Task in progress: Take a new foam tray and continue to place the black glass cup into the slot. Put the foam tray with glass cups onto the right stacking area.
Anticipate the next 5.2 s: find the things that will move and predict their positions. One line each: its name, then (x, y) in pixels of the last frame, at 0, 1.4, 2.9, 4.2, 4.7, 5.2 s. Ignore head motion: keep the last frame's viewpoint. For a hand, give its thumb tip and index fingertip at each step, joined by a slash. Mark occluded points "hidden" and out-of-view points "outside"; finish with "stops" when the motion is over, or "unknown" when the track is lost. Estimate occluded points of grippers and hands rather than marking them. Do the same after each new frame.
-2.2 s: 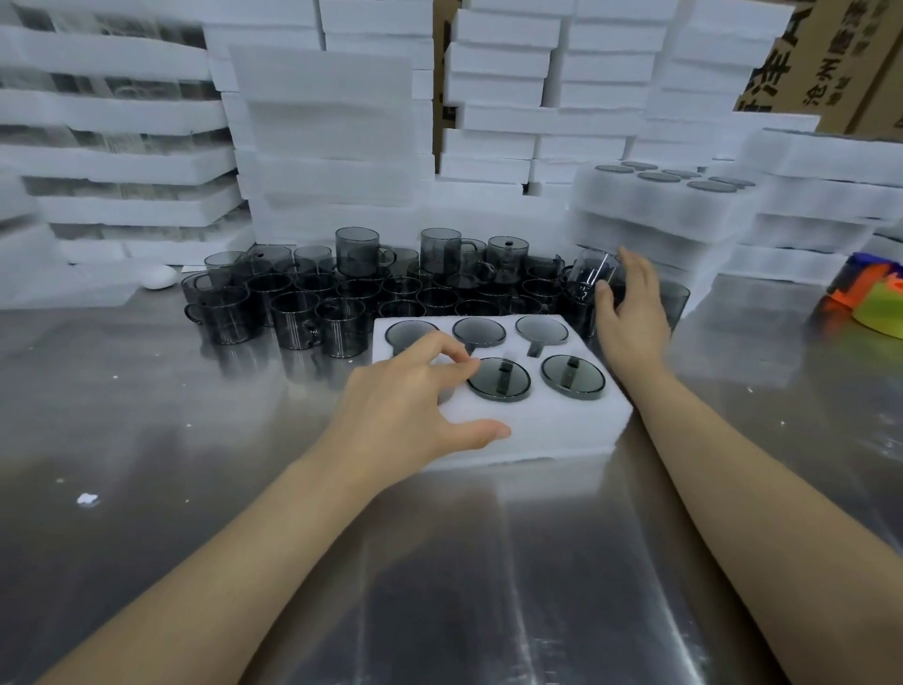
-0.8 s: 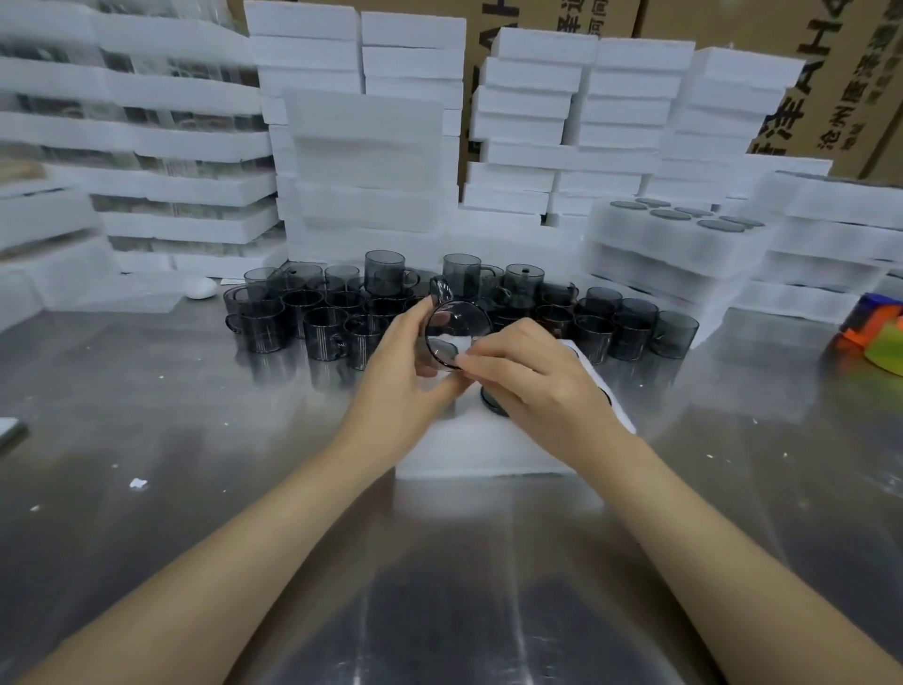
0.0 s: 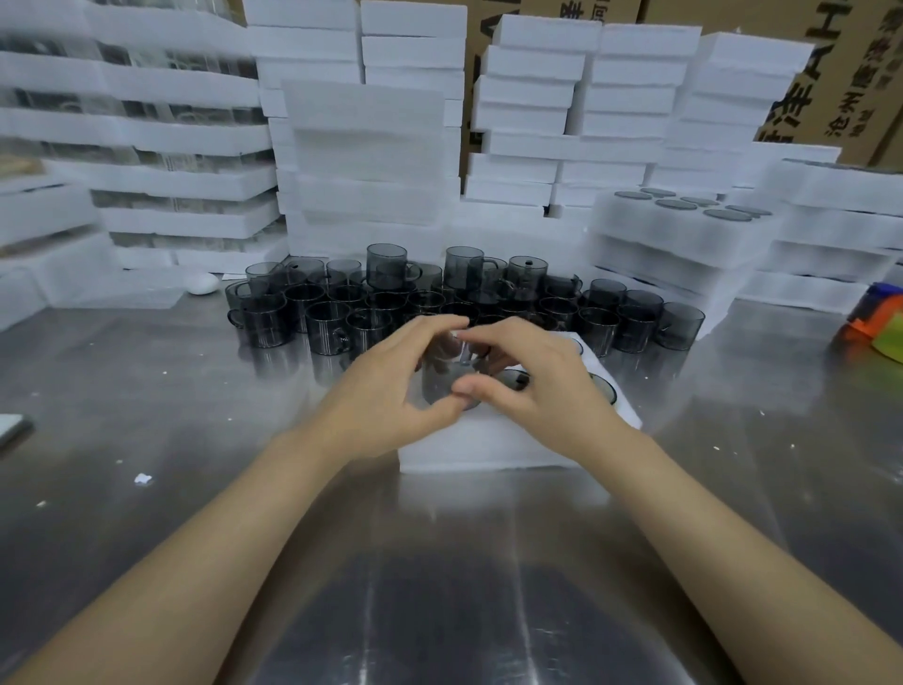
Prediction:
white foam tray: (511, 405) (511, 405) (690, 115) (694, 184) stops
black glass cup: (449, 370) (441, 391) hidden hidden hidden hidden
white foam tray: hidden hidden hidden (505, 171) (472, 439) (510, 423)
left hand: (472, 391)/(474, 314) (439, 363)/(454, 367) (401, 347)/(402, 379) (395, 343)/(391, 375) (291, 322)/(328, 348) (351, 325)/(382, 359)
right hand: (456, 375)/(458, 331) (462, 392)/(446, 390) (709, 127)/(722, 82) (558, 209)/(571, 189) (571, 459)/(554, 452) (588, 324)/(582, 315)

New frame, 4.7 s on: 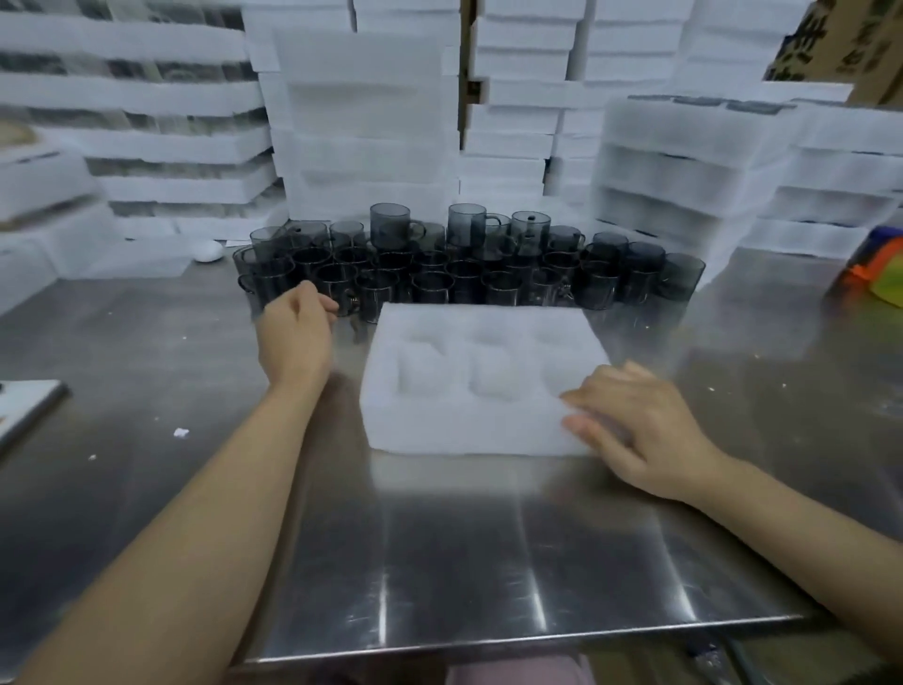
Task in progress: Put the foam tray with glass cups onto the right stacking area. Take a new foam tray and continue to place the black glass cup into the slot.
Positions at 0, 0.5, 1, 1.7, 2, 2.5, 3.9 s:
white foam tray: (487, 379) (534, 359) stops
black glass cup: (542, 288) (542, 288) (549, 290) (581, 184) (489, 266) (476, 290) (458, 320)
left hand: (303, 284)/(340, 308) (361, 285)/(392, 317) (400, 290)/(390, 340) (427, 295)/(427, 315) (418, 301)/(440, 246) (481, 316)/(468, 235) (461, 300)/(460, 301)
right hand: (575, 399)/(559, 396) (590, 277)/(584, 269) (572, 316)/(551, 286) (583, 220)/(595, 215) (507, 295)/(506, 285) (498, 317)/(491, 290) (487, 328)/(462, 294)

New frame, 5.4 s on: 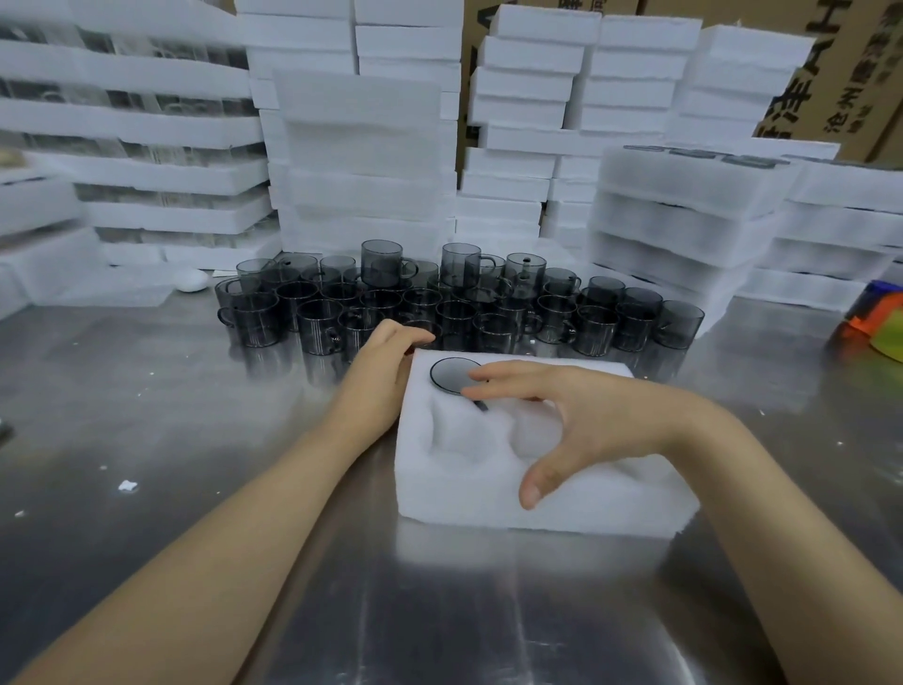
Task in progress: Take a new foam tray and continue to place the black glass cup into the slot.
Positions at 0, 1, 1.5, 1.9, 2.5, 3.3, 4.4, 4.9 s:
black glass cup: (416, 331) (504, 336) (489, 354) (479, 357) (491, 331) (504, 349) (510, 361) (507, 362)
black glass cup: (363, 329) (363, 329) (363, 329) (363, 329) (363, 329) (366, 337) (373, 348) (426, 285)
left hand: (415, 353)/(442, 341) (472, 343)/(464, 300) (449, 325)/(473, 298) (447, 320)/(479, 319) (331, 326)/(337, 297) (359, 355)/(356, 318) (389, 361)/(376, 355) (431, 315)/(390, 225)
right hand: (517, 506)/(456, 389) (479, 373)/(509, 287) (480, 387)/(483, 302) (477, 397)/(477, 307) (508, 353)/(505, 283) (521, 339)/(514, 316) (509, 379)/(505, 358) (497, 386)/(495, 340)

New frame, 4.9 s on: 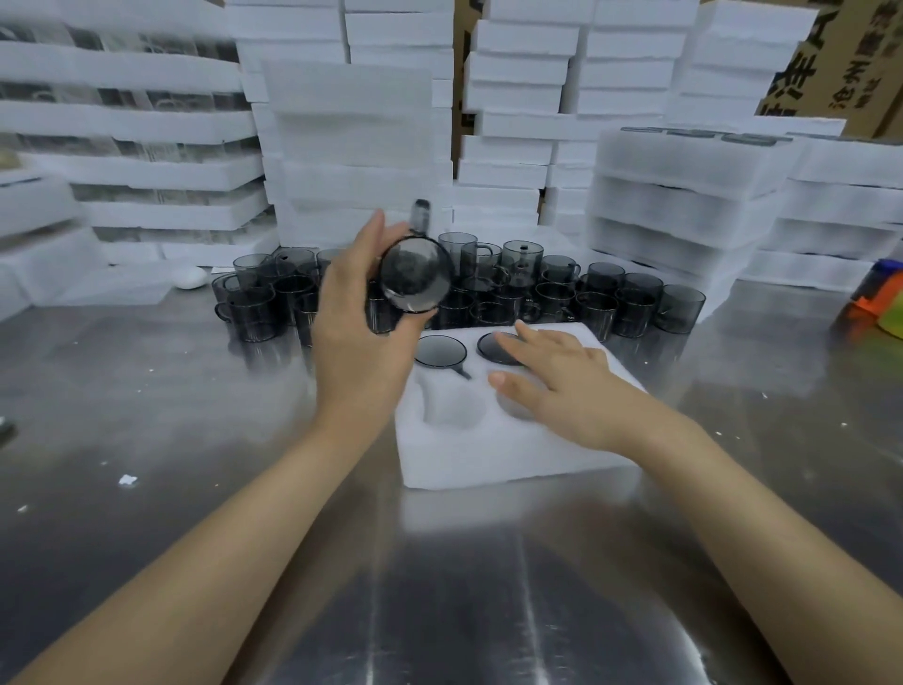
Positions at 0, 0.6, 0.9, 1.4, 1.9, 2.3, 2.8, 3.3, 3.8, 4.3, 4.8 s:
black glass cup: (416, 273) (503, 329) (497, 326) (496, 322) (567, 281) (569, 332) (568, 342) (567, 344) stops
black glass cup: (310, 322) (310, 322) (310, 322) (310, 322) (310, 322) (310, 322) (310, 322) (336, 337) (419, 266) (506, 344) (507, 349)
left hand: (423, 304)/(377, 212) (497, 363)/(487, 261) (498, 355)/(477, 252) (484, 355)/(478, 234) (461, 316)/(450, 229) (457, 324)/(481, 269) (348, 336)/(363, 301) (353, 340)/(336, 317) (402, 303)/(407, 294) (479, 363)/(474, 289) (477, 361)/(470, 319)
right hand: (492, 373)/(491, 328) (490, 382)/(480, 297) (499, 373)/(487, 360) (501, 344)/(518, 251) (534, 301)/(589, 244) (546, 337)/(571, 311) (539, 362)/(544, 315) (536, 375)/(536, 326) (528, 358)/(536, 316) (489, 391)/(487, 302) (493, 387)/(485, 304)

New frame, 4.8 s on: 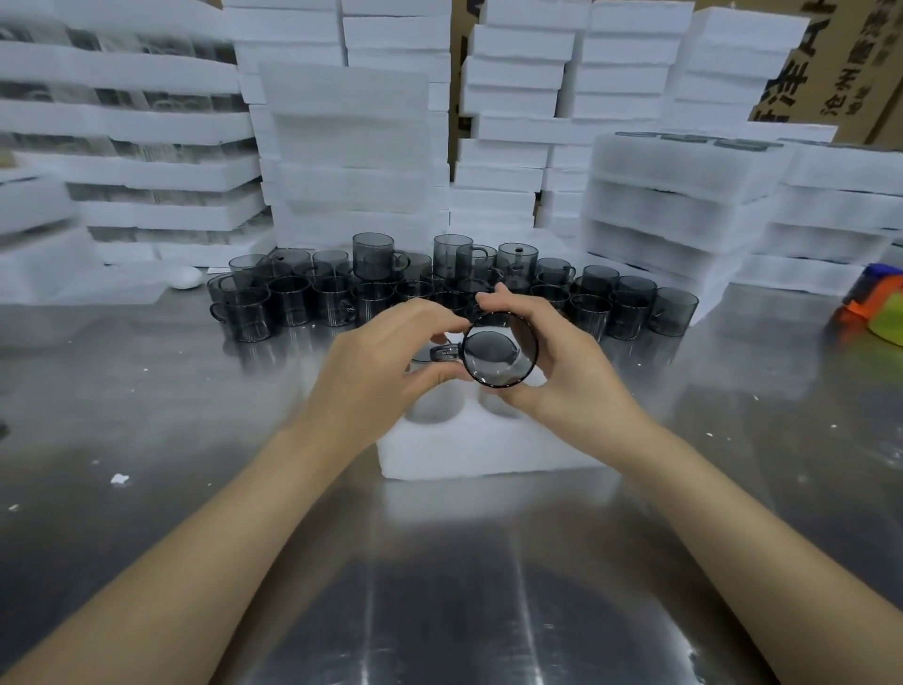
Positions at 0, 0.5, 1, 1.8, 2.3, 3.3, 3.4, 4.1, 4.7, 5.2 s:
black glass cup: (498, 349) (506, 375) (506, 388) (499, 394) (507, 398) stops
black glass cup: (375, 301) hidden hidden (374, 306) (361, 306) (455, 306) (458, 306) (465, 333) (420, 378) (424, 383)
left hand: (470, 361)/(463, 319) (420, 308)/(438, 309) (398, 300)/(426, 313) (370, 336)/(378, 286) (368, 320)/(375, 293) (423, 306)/(434, 340) (427, 309)/(446, 331) (418, 323)/(445, 289) (343, 347)/(326, 304) (343, 350)/(328, 313)
right hand: (486, 387)/(478, 305) (488, 364)/(524, 379) (464, 395)/(463, 340) (462, 411)/(454, 347) (466, 418)/(449, 354) (500, 362)/(487, 283) (522, 356)/(491, 280) (488, 366)/(474, 288) (399, 387)/(432, 372) (420, 384)/(450, 410)

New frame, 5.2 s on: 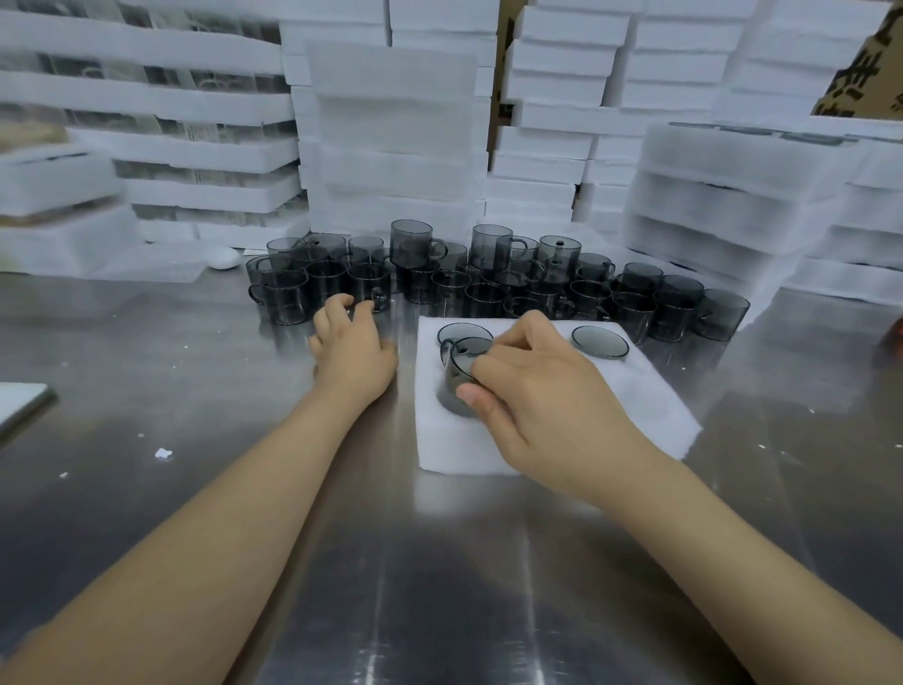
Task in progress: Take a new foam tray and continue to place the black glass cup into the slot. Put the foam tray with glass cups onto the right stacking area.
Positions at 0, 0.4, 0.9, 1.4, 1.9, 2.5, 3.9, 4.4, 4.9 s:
white foam tray: (547, 395) (547, 395) (547, 395) (547, 395) (547, 395) (547, 395) (547, 395) (547, 395) (633, 455)
black glass cup: (464, 338) (464, 338) (464, 338) (464, 338) (464, 338) (464, 338) (464, 338) (464, 338) (540, 386)
black glass cup: (535, 340) (535, 340) (535, 340) (535, 340) (535, 340) (535, 340) (535, 340) (535, 340) (617, 382)
black glass cup: (600, 342) (600, 342) (600, 342) (600, 342) hidden hidden hidden hidden (688, 372)
black glass cup: (560, 393) (560, 393) (560, 393) (560, 393) (560, 393) (560, 393) (560, 393) (560, 393) (671, 447)
black glass cup: (470, 376) (470, 376) (469, 384) (465, 394) (473, 391) (473, 391) (473, 391) (473, 391) (578, 458)
black glass cup: (286, 298) (287, 293) (298, 300) (359, 256) (530, 319) (539, 328) (630, 394) (628, 391) hidden
left hand: (379, 337)/(365, 299) (333, 328)/(301, 278) (311, 333)/(303, 285) (376, 278)/(384, 228) (494, 316)/(507, 332) (504, 342)/(490, 287) (435, 327)/(468, 335) (431, 322)/(466, 330) (396, 312)/(419, 305)
right hand: (466, 377)/(496, 405) (446, 391)/(480, 409) (449, 399)/(482, 418) (420, 458)/(419, 346) (537, 353)/(541, 259) (502, 364)/(538, 269) (573, 368)/(549, 325) (536, 381)/(544, 382) (659, 536)/(694, 483)

